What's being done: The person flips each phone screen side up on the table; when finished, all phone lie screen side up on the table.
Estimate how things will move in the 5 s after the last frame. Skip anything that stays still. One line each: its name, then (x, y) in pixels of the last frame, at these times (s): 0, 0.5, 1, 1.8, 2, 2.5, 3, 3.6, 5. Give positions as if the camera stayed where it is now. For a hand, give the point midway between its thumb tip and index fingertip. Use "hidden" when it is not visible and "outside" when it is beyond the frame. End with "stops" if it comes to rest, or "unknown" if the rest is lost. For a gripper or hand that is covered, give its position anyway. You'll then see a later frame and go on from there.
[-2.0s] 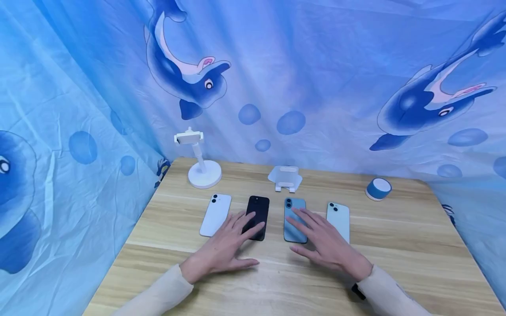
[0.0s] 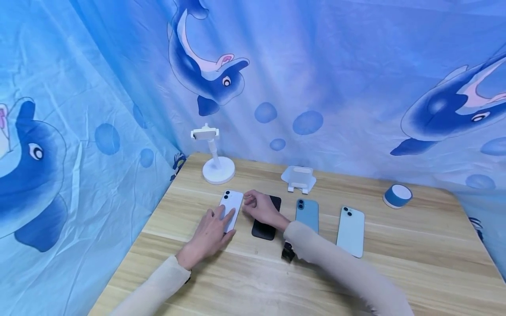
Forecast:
left hand: (230, 222) (230, 222) (230, 222) (231, 222) (231, 221) (229, 220) (227, 219) (223, 216) (208, 209)
right hand: (238, 202) (235, 197) (233, 198) (233, 198) (233, 197) (235, 194) (234, 196) (229, 198) (225, 201)

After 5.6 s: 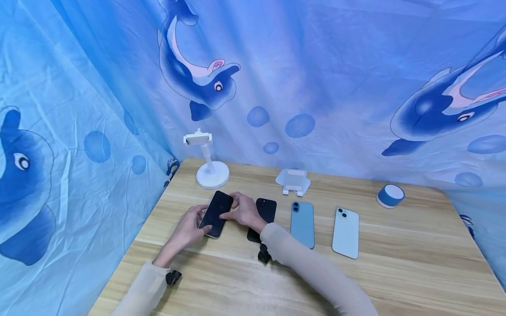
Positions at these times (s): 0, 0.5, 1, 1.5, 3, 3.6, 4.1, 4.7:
left hand: (202, 218) (205, 220) (206, 221) (206, 221) (212, 211) (241, 215) (252, 226) (259, 231)
right hand: (219, 206) (220, 206) (219, 205) (219, 204) (240, 197) (262, 196) (268, 199) (268, 201)

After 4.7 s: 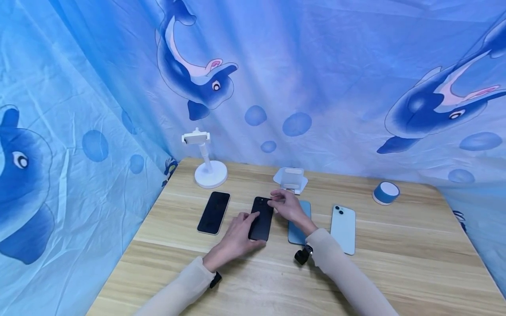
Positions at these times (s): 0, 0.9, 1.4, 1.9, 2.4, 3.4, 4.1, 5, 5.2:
left hand: (257, 228) (264, 232) (264, 231) (264, 230) (263, 231) (261, 228) (259, 225) (254, 221) (252, 220)
right hand: (265, 199) (267, 198) (267, 199) (264, 203) (264, 203) (262, 201) (264, 201) (258, 205) (256, 205)

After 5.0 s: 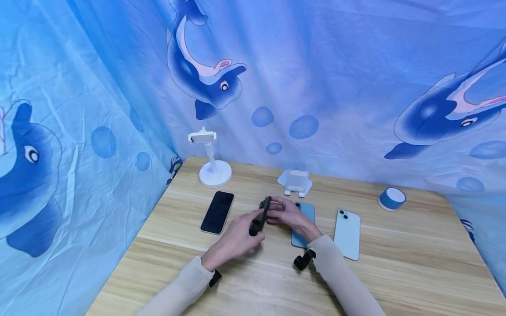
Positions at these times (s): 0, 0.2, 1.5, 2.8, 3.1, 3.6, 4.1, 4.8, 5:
black phone: (261, 216) (260, 215) (249, 219) stops
left hand: (258, 222) (256, 221) (237, 220) (236, 226) (237, 226) (237, 226) (237, 228) (239, 226) (243, 225)
right hand: (262, 206) (260, 207) (252, 209) (252, 210) (252, 210) (252, 210) (252, 210) stops

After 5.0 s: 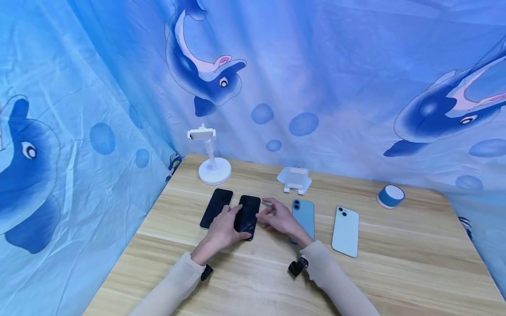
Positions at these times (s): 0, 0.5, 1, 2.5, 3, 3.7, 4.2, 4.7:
left hand: (242, 222) (262, 221) (279, 227) (307, 238) stops
right hand: (255, 208) (269, 207) (287, 207) (310, 205) stops

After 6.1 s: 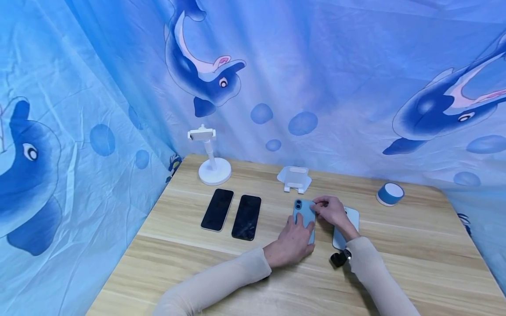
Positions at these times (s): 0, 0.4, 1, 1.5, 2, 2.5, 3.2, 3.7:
left hand: (310, 236) (310, 235) (310, 234) (311, 233) (310, 232) (307, 228) (304, 225) (301, 224)

